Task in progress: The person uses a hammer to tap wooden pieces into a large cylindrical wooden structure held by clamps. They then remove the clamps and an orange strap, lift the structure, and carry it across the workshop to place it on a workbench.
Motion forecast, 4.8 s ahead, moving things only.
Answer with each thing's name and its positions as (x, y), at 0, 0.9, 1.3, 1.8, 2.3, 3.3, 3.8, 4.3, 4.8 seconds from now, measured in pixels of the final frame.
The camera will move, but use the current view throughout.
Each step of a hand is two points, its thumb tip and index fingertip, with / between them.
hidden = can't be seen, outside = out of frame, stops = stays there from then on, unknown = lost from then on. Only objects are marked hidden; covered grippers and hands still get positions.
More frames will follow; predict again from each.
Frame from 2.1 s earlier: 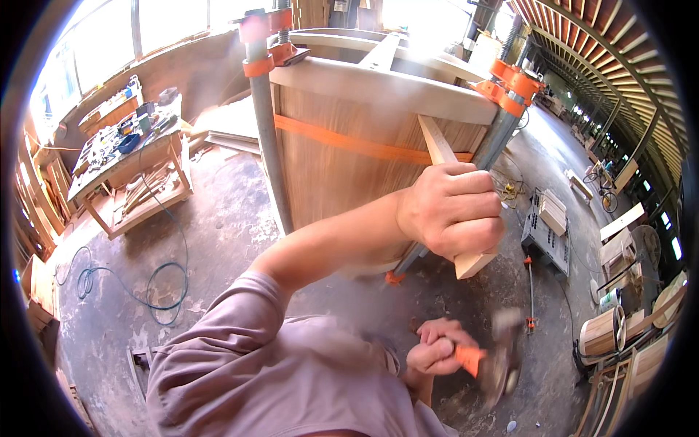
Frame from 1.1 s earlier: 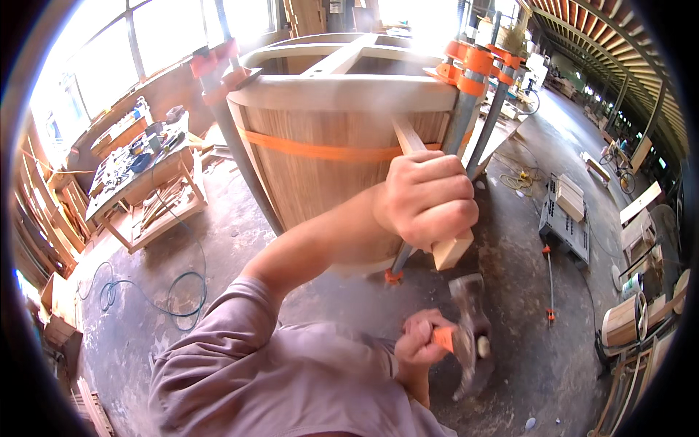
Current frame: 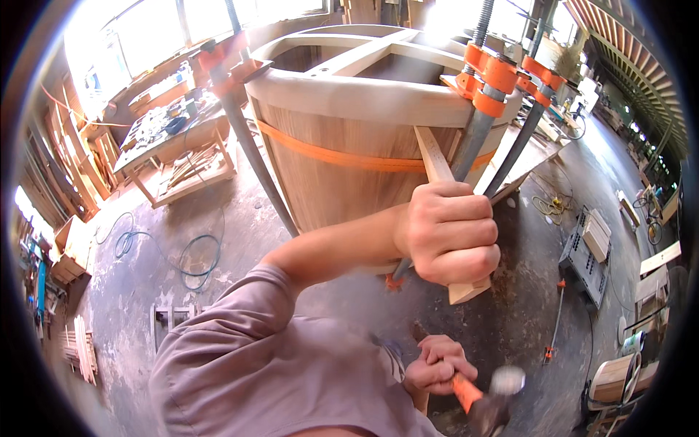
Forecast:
claw hammer with orange neck: (470, 395) (465, 399) (422, 405) (374, 416) (377, 373) (336, 383) (322, 382) (357, 309) (382, 243)
wooden tapping block: (449, 213) (464, 217) (393, 211) (355, 213) (341, 219) (289, 197) (269, 195) (250, 247) (358, 263)
left hand: (496, 244)/(480, 244) (513, 254)/(487, 245) (441, 257)/(423, 244) (386, 251)/(375, 243) (373, 262)/(351, 242) (299, 237)/(302, 226) (281, 227)/(285, 218) (285, 262)/(275, 230) (380, 271)/(384, 252)
right hand: (447, 356)/(449, 357) (442, 360)/(441, 355) (406, 362)/(401, 355) (362, 369)/(371, 366) (361, 339)/(368, 344) (326, 350)/(335, 351) (310, 342)/(325, 347) (323, 314)/(330, 305) (574, 27)/outside

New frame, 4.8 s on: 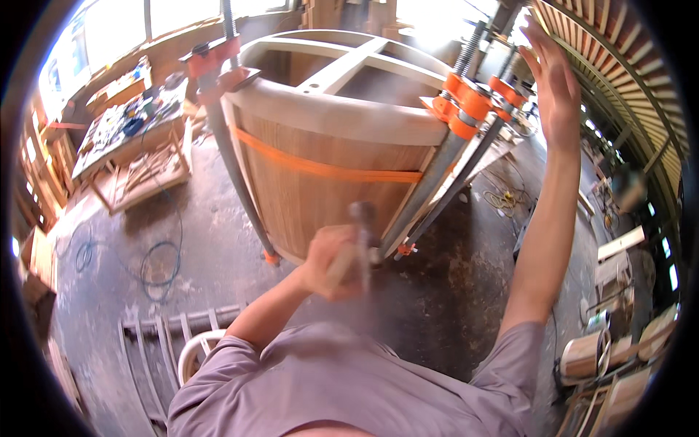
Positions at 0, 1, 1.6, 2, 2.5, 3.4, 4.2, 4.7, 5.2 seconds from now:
claw hammer with orange neck: (363, 246) (419, 248) (427, 251) (420, 250) (400, 262) (440, 229) (431, 226) (404, 254) (552, 200)
wooden tapping block: (342, 265) (399, 253) (406, 256) (400, 253) (409, 249) (424, 241) (413, 241) (374, 261) (366, 100)
left hand: (361, 271)/(366, 254) (407, 260)/(410, 241) (414, 264)/(416, 243) (406, 260)/(407, 244) (392, 258)/(394, 245) (429, 252)/(423, 235) (419, 254)/(413, 236) (401, 282)/(383, 241) (351, 134)/(357, 83)
right hand: (549, 67)/(527, 32) (486, 48)/(490, 42) (496, 30)/(485, 39) (488, 40)/(497, 62) outside/(432, 26) (554, 67)/(514, 32) (492, 3)/(502, 18) (368, 288)/(378, 263) (521, 249)/(506, 229)

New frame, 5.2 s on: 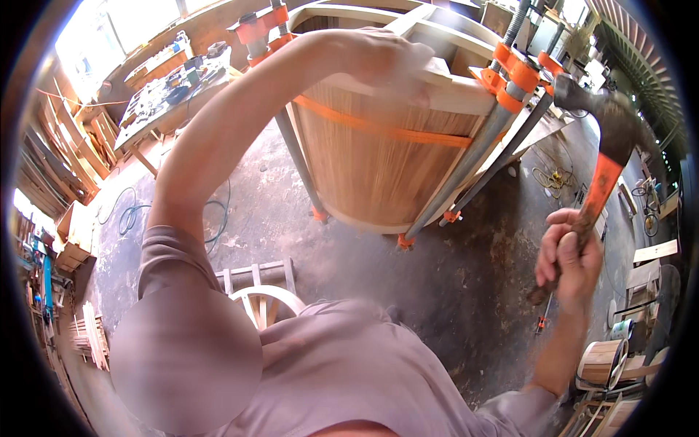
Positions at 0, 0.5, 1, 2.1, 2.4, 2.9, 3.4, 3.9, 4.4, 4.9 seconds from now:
claw hammer with orange neck: (598, 191) (592, 110) (519, 75) (391, 323) (382, 332) (361, 338) (317, 286) (418, 227) (464, 227) (217, 135)
wooden tapping block: (426, 70) (414, 67) (407, 63) (369, 321) (363, 332) (343, 337) (303, 303) (306, 239) (299, 19) (322, 42)
left hand: (411, 103)/(416, 53) (365, 106)/(379, 55) (371, 101)/(391, 52) (378, 312)/(374, 310) (372, 324)/(367, 323) (353, 330)/(348, 329) (330, 298)/(324, 294) (319, 251)/(302, 239) (287, 38)/(295, 14) (303, 41)/(329, 31)
right hand: (566, 234)/(553, 212) (506, 16)/(522, 41) (510, 96)/(523, 93) (439, 155)/(429, 118) (369, 121)/(348, 88) (364, 117)/(349, 83) (356, 307)/(338, 271) (405, 259)/(407, 257) (431, 239)/(432, 234) (194, 157)/(238, 163)

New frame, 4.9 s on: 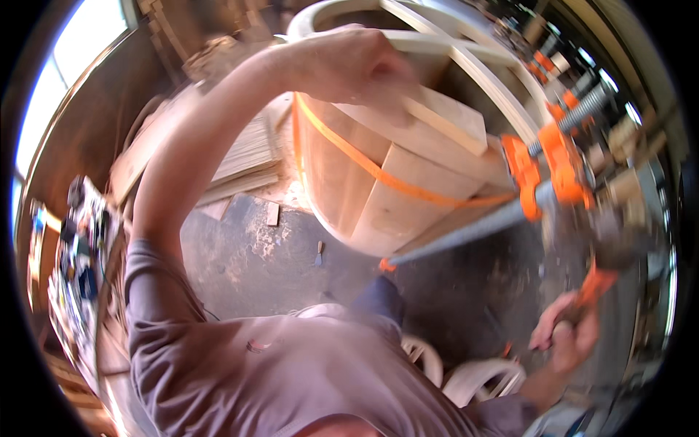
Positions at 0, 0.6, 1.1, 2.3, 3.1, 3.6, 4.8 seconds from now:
claw hammer with orange neck: (595, 282) (501, 152) (515, 132) (522, 255) (515, 152) (441, 83) hidden
wooden tapping block: (439, 115) (406, 116) (411, 111) (526, 257) (513, 153) (443, 85) hidden
orange pipe clamp: (543, 66) (543, 66) (543, 66) (543, 66) (543, 66) (543, 66) (534, 89)
left hand: (388, 114)/(401, 85) (396, 124)/(415, 89) (398, 123)/(410, 88) (517, 269)/(512, 272) (506, 158)/(507, 167) (480, 131)/(478, 131) (469, 111)/(459, 118)
right hand: (569, 317)/(565, 288) (549, 189)/(565, 160) (533, 229)/(549, 191) (490, 292)/(502, 276) (509, 181)/(508, 178) (444, 98)/(446, 96) (548, 18)/(545, 26)

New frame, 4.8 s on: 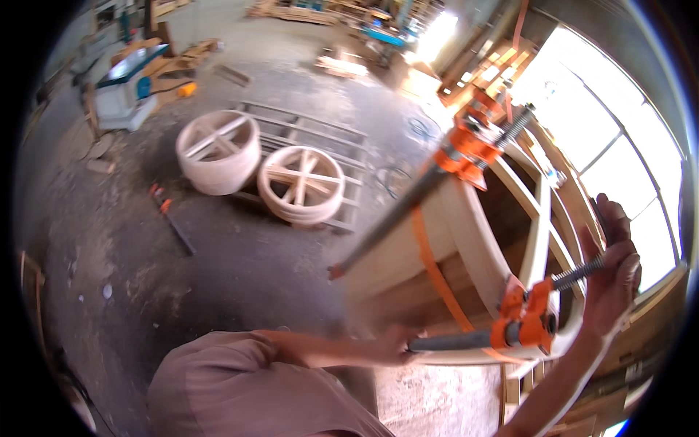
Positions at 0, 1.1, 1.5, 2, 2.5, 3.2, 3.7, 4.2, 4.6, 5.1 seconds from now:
orange pipe clamp: (459, 342) (309, 411) (231, 423) outside outside hidden hidden hidden hidden hidden
orange pipe clamp: (404, 208) (404, 208) (404, 208) (404, 208) (404, 208) (404, 208) (422, 213) (431, 218) (414, 217) (351, 309)
left hand: (426, 353)/(427, 342) (286, 398)/(280, 388) (233, 413)/(237, 414) outside (217, 369)/(217, 363) (320, 317)/(320, 303) (409, 239)/(398, 231) (417, 239)/(408, 232) (398, 261)/(395, 255) (330, 325)/(330, 322)
right hand: (640, 251)/(620, 252) outside outside outside outside outside (533, 104)/(534, 107) unknown

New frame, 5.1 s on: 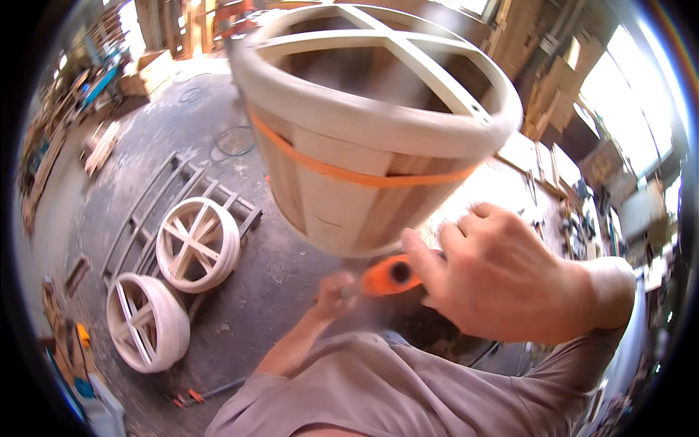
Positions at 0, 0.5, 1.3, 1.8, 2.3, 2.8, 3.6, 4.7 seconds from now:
orange pipe clamp: (371, 282) (426, 367) (494, 352) hidden hidden hidden hidden hidden
orange pipe clamp: (235, 33) (235, 33) (235, 33) (235, 33) (235, 33) (215, 91) (252, 67) (155, 69)
left hand: (359, 286)/(355, 285) (409, 365)/(412, 359) (298, 344)/(293, 345) (301, 274)/(297, 274) (282, 161)/(274, 161) (255, 96)/(236, 92) (280, 91)/(278, 98) (235, 196)/(235, 192)
right hand: (449, 288)/(451, 256) (477, 404)/(470, 390) (475, 373)/(475, 374) (529, 268)/(529, 262) (387, 75)/(386, 68) outside outside (215, 130)/(229, 102)

